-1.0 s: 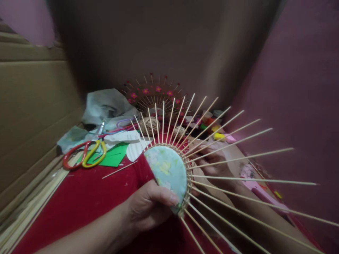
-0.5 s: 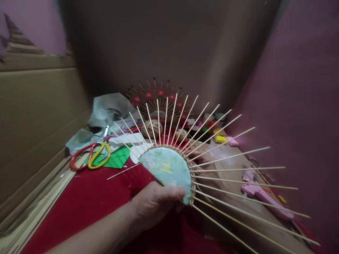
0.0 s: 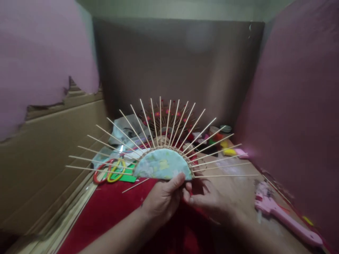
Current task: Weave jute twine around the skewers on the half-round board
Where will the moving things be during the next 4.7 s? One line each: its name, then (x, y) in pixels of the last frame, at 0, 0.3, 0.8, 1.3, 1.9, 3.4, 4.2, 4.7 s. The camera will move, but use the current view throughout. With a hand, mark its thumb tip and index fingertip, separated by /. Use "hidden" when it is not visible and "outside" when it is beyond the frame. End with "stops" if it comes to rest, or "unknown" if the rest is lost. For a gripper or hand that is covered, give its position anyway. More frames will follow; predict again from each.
half-round board with skewers: (163, 162) (174, 160) (187, 161) (192, 181) (199, 194) (201, 186) (200, 188) (199, 190)
left hand: (184, 173)/(191, 183) (196, 168)/(200, 167) (192, 175)/(188, 181) (185, 159)/(190, 164) (195, 176)/(196, 172) (160, 153)/(160, 154) (147, 144)/(147, 146) (142, 140)/(144, 142)
right hand: (188, 199)/(185, 188) (199, 175)/(191, 166) (208, 154)/(203, 152) (204, 157)/(201, 160) (207, 162)/(205, 163) (203, 173)/(199, 169) (200, 176)/(197, 171) (198, 178)/(194, 173)

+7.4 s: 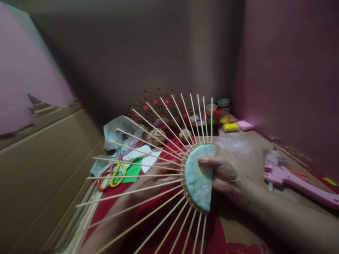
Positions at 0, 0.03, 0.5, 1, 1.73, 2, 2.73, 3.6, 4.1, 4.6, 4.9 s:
half-round board with skewers: (198, 175) (198, 175) (198, 175) (200, 170) (202, 170) (202, 166) (200, 166) (201, 163) (200, 166) (201, 165) (202, 163)
strand of jute twine: hidden hidden hidden (181, 162) (181, 164) (178, 162) (155, 157) (168, 161) (169, 162) (170, 162) (163, 155)
right hand: (199, 161)/(195, 155) (199, 162)/(195, 156) (199, 160)/(195, 154) (200, 152)/(197, 148) (201, 160)/(194, 155) (202, 155)/(197, 151) (198, 157)/(195, 151) (200, 153)/(199, 146) (199, 155)/(197, 150) (200, 154)/(197, 149) (200, 153)/(197, 145)

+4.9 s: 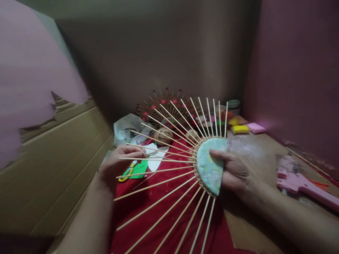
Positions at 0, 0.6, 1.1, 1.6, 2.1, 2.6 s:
strand of jute twine: (169, 154) (161, 153) (170, 157) (172, 181) (179, 160) (159, 153)
left hand: (145, 155)/(145, 157) (125, 156)/(124, 162) (144, 165)/(144, 168) (157, 167)/(158, 169) (161, 169)/(164, 168) (120, 151)/(121, 157)

